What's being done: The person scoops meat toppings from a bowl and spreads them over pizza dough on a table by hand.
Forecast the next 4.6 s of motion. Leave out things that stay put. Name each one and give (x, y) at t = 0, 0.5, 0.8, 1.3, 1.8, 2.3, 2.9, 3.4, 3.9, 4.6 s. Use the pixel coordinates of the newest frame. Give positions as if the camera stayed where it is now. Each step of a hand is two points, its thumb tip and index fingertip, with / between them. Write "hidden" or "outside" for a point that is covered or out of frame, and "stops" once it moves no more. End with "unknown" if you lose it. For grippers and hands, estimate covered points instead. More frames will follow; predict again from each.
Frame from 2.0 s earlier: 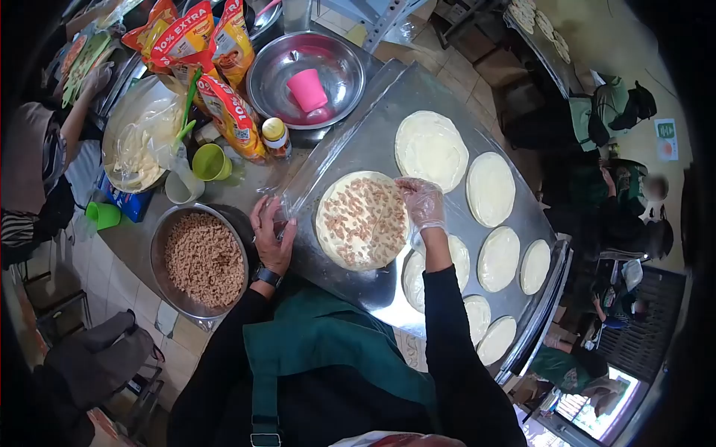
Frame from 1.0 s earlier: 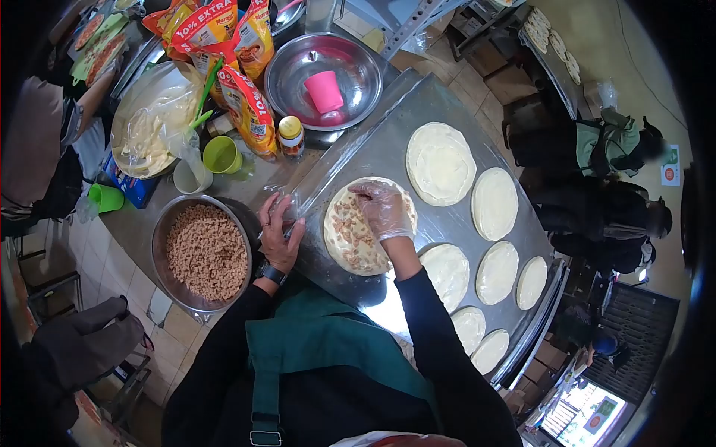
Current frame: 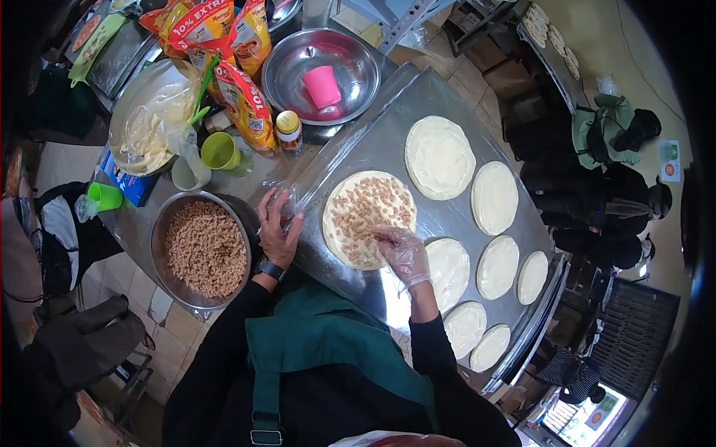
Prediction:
small clear plastic cup: (286, 205) (286, 204) (286, 204) (287, 205) (286, 204) (286, 204) (286, 203) (284, 202) (288, 200) (281, 188)
left hand: (298, 215)/(286, 191) (299, 214)/(286, 191) (298, 214)/(287, 191) (299, 213)/(288, 191) (300, 214)/(287, 191) (300, 214)/(288, 191) (300, 214)/(288, 191) (298, 211)/(287, 187) (301, 210)/(295, 186) (290, 204)/(278, 179)
right hand: (383, 243)/(376, 231) (373, 249)/(367, 238) (356, 247)/(345, 232) (357, 252)/(356, 245) (346, 248)/(345, 242) (346, 230)/(343, 222) (350, 197)/(351, 193) (381, 186)/(383, 183) (413, 226)/(412, 216) (410, 248)/(406, 235)

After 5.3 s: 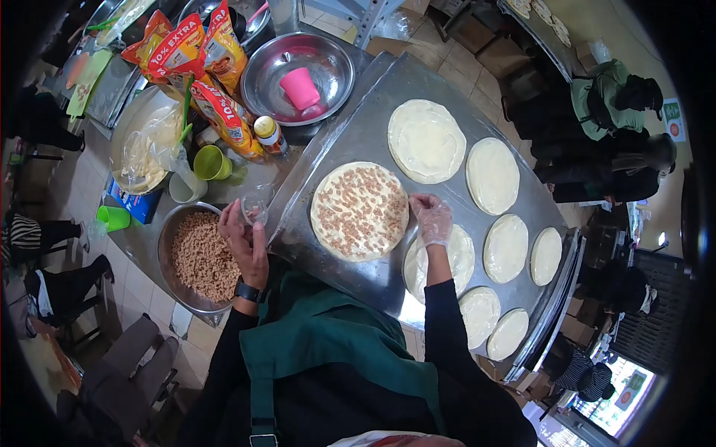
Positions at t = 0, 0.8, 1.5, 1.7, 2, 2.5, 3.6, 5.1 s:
small clear plastic cup: (254, 209) (228, 301) (170, 317) (165, 332) (159, 331) (161, 307) (191, 299) (188, 305)
left hand: (258, 224)/(238, 201) (234, 314)/(207, 297) (168, 328)/(156, 312) (161, 341)/(151, 327) (154, 343)/(148, 331) (156, 317)/(149, 301) (187, 311)/(178, 293) (185, 317)/(177, 299)
right hand: (412, 199)/(413, 196) (406, 203)/(407, 201) (239, 279)/(236, 273) (209, 268)/(205, 262) (211, 267)/(212, 263) (243, 255)/(241, 245) (411, 213)/(409, 204) (374, 247)/(368, 241)

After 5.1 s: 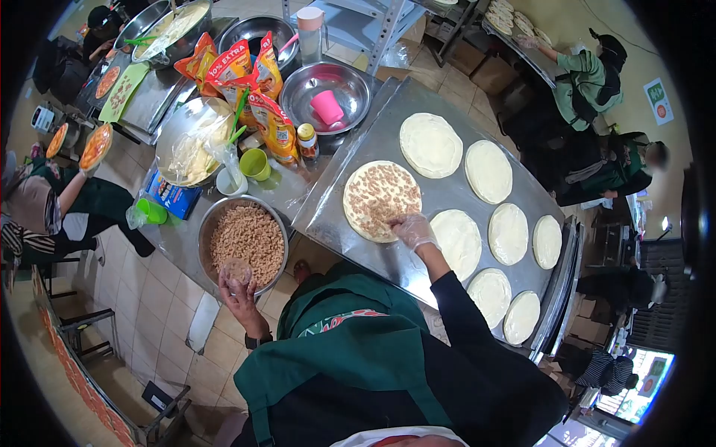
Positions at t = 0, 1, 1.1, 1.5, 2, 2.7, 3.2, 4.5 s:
small clear plastic cup: (235, 274) (228, 286) (228, 285) (218, 292) (210, 312) (220, 296) (224, 297) (229, 291)
left hand: (232, 282)/(223, 270) (226, 293)/(217, 283) (224, 294)/(216, 284) (215, 301)/(207, 291) (208, 321)/(199, 313) (216, 304)/(208, 295) (219, 304)/(210, 296) (226, 299)/(217, 288)
right hand: (396, 226)/(390, 223) (364, 214)/(364, 211) (361, 215)/(360, 212) (259, 259)/(257, 259) (248, 255)/(251, 256) (361, 185)/(359, 180) (372, 170)/(367, 165) (376, 190)/(375, 187)

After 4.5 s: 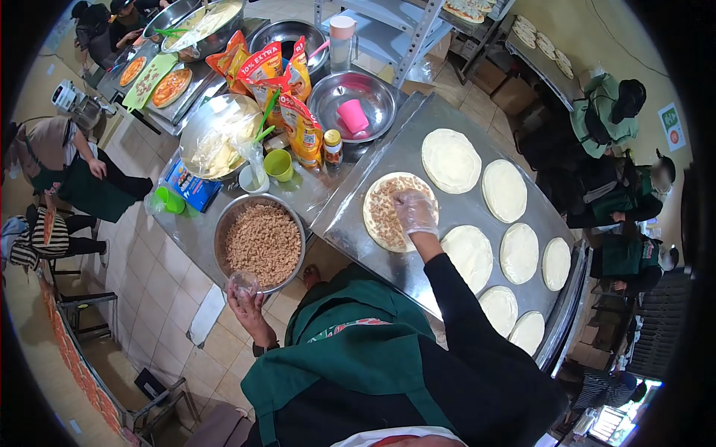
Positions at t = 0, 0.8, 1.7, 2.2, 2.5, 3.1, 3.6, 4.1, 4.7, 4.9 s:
small clear plastic cup: (243, 285) (242, 293) (243, 289) (251, 283) (255, 282) (258, 277) (254, 271) (265, 268) (278, 271) (275, 269)
left hand: (240, 293)/(231, 282) (238, 300)/(229, 291) (239, 296)/(230, 286) (246, 289)/(237, 278) (251, 289)/(241, 278) (254, 285)/(242, 272) (246, 278)/(241, 265) (260, 273)/(251, 258) (274, 277)/(262, 263) (272, 275)/(260, 263)
right hand: (396, 200)/(395, 197) (368, 192)/(367, 192) (418, 200)/(415, 197) (441, 209)/(441, 207) (435, 203)/(433, 201) (365, 206)/(366, 204) (339, 230)/(341, 229) (344, 220)/(345, 220) stops

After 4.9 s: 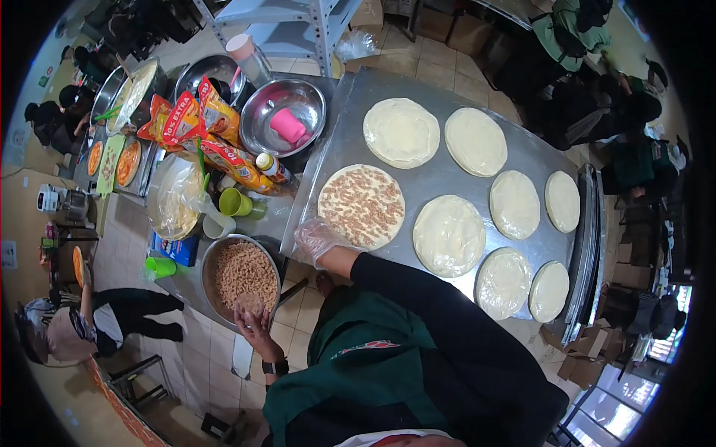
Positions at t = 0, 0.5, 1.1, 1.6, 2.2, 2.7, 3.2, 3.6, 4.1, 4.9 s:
small clear plastic cup: (249, 306) (283, 287) (275, 233) stops
left hand: (247, 314)/(237, 304) (284, 294)/(270, 286) (279, 229)/(263, 225) (282, 227)/(265, 223) stops
right hand: (301, 239)/(303, 238) (302, 246)/(306, 245) (313, 234)/(306, 228) (303, 235)/(302, 233) (305, 231)/(305, 228) (380, 179)/(377, 177) (391, 182)/(389, 177) (386, 183)/(390, 180) (392, 179)/(393, 175) (377, 207)/(379, 206)

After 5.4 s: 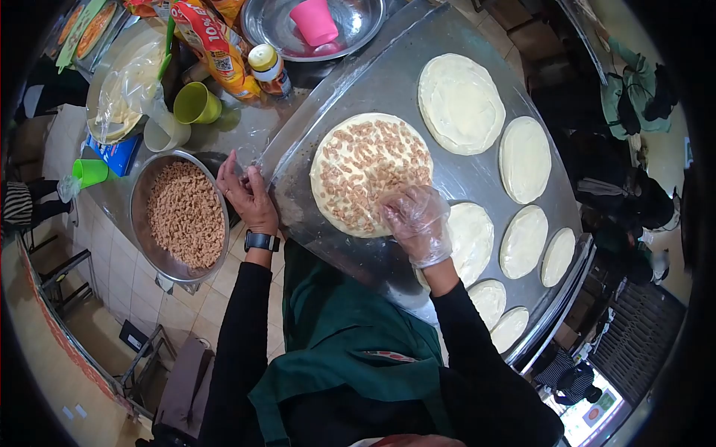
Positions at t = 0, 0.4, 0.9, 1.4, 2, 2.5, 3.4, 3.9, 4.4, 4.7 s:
small clear plastic cup: (246, 168) (246, 167) (244, 169) (216, 180) (142, 268) (147, 262) (147, 251) (147, 244) (142, 247) (141, 248)
left hand: (252, 168)/(235, 152) (251, 168)/(234, 151) (253, 168)/(234, 153) (231, 195)/(200, 178) (148, 270)/(137, 255) (161, 268)/(136, 248) (160, 257)/(131, 237) (164, 254)/(130, 232) (158, 257)/(128, 233) (156, 258)/(125, 233)
right hand: (388, 210)/(389, 205) (365, 224)/(366, 219) (340, 197)/(341, 192) (322, 216)/(321, 201) (175, 242)/(167, 216) (164, 226)/(165, 220) (194, 244)/(192, 225) (144, 247)/(132, 235) (137, 246)/(121, 234) (143, 269)/(120, 238)

